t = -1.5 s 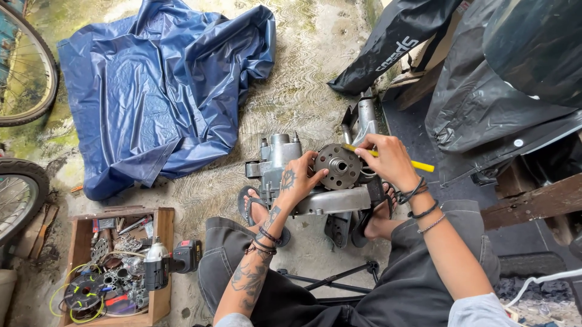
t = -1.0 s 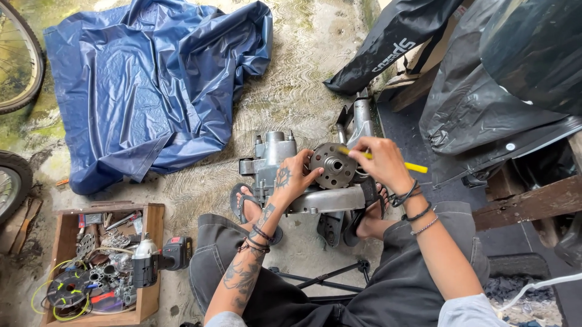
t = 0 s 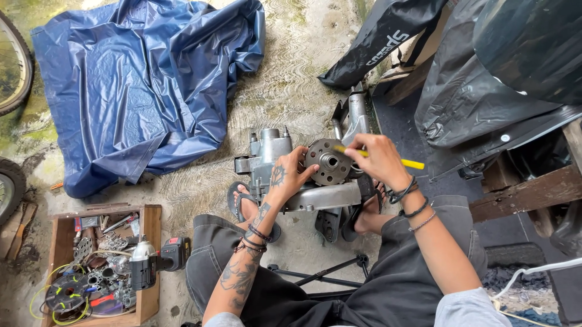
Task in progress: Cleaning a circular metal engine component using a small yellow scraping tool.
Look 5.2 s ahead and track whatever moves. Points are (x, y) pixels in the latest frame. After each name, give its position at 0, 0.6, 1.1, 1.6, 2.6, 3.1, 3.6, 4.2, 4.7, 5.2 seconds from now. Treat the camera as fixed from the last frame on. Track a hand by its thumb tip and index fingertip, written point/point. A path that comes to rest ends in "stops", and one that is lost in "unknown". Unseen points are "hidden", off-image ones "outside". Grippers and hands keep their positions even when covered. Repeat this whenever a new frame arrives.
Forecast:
small yellow-handled wire brush: (379, 156) (373, 154) (351, 136) (356, 133) (355, 137) (375, 141) (378, 153) (379, 154) (379, 153) (374, 154)
right hand: (346, 153)/(349, 152) (343, 153)/(346, 151) (320, 148)/(323, 148) (332, 149)/(333, 148) (324, 138)/(328, 138) (345, 148)/(348, 145) (345, 147)/(355, 147) (347, 150)/(354, 151) (347, 146)/(355, 148) (340, 150)/(350, 152)

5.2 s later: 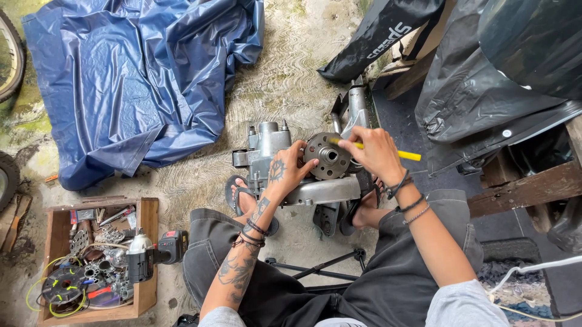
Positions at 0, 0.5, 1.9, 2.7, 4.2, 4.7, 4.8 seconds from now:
small yellow-handled wire brush: (375, 148) (371, 148) (389, 157) (381, 155) (370, 156) (390, 138) (390, 144)
left hand: (316, 161)/(307, 150) (317, 161)/(307, 149) (317, 161)/(308, 150) (322, 163)/(301, 170) (315, 158)/(310, 140) (315, 160)/(307, 144) (315, 161)/(305, 147)
right hand: (341, 144)/(350, 146) (338, 142)/(347, 144) (357, 159)/(365, 160) (356, 148)/(360, 144) (348, 148)/(354, 147) (361, 149)/(364, 142) (363, 149)/(366, 141)

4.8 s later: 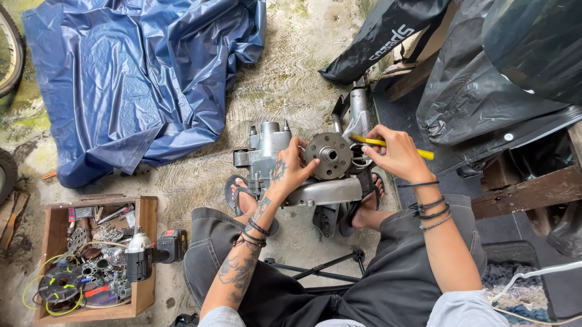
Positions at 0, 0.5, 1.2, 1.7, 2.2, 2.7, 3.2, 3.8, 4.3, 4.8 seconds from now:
small yellow-handled wire brush: (392, 146) (378, 155) (377, 155) (376, 155) (373, 154) (377, 146) (374, 147) (375, 145) (376, 147) (375, 150)
left hand: (316, 162)/(307, 148) (321, 160)/(305, 145) (318, 162)/(315, 133) (318, 163)/(314, 135) (320, 163)/(312, 138) (321, 161)/(311, 136) (318, 163)/(310, 141) (319, 163)/(310, 146) stops
right hand: (365, 150)/(368, 142) (348, 147)/(348, 141) (349, 150)/(348, 149) (347, 151)/(347, 149) (344, 151)/(344, 149) (348, 143)/(349, 141) (347, 145)/(347, 141) (346, 143)/(348, 140) (347, 146)/(347, 144) (346, 149)/(346, 146)

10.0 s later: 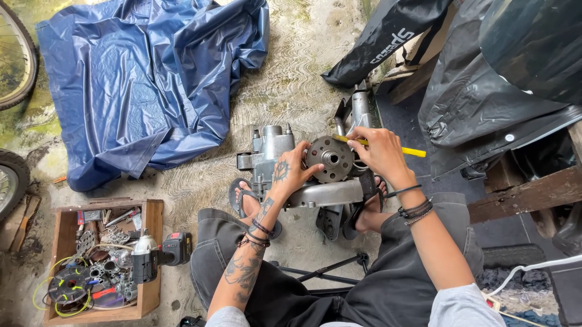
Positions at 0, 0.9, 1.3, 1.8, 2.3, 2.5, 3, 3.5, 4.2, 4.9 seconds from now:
small yellow-handled wire brush: (380, 146) (359, 134) (356, 135) (375, 152) (378, 157) (379, 149) (385, 151) (376, 155) (368, 146) (376, 162)
left hand: (324, 166)/(313, 151) (323, 167)/(312, 150) (323, 167)/(312, 150) (324, 167)/(313, 151) (323, 167)/(311, 151) (323, 166)/(311, 151) (321, 167)/(309, 153) (329, 169)/(304, 168) (329, 165)/(313, 133) (322, 172)/(315, 132)
right hand: (351, 144)/(351, 141) (331, 149)/(332, 149) (331, 149)/(331, 149) (343, 153)/(345, 150) (349, 155)/(350, 153) (352, 147)/(353, 142) (367, 154)/(365, 139) (350, 162)/(351, 156) (353, 141)/(350, 131) (356, 158)/(352, 156)

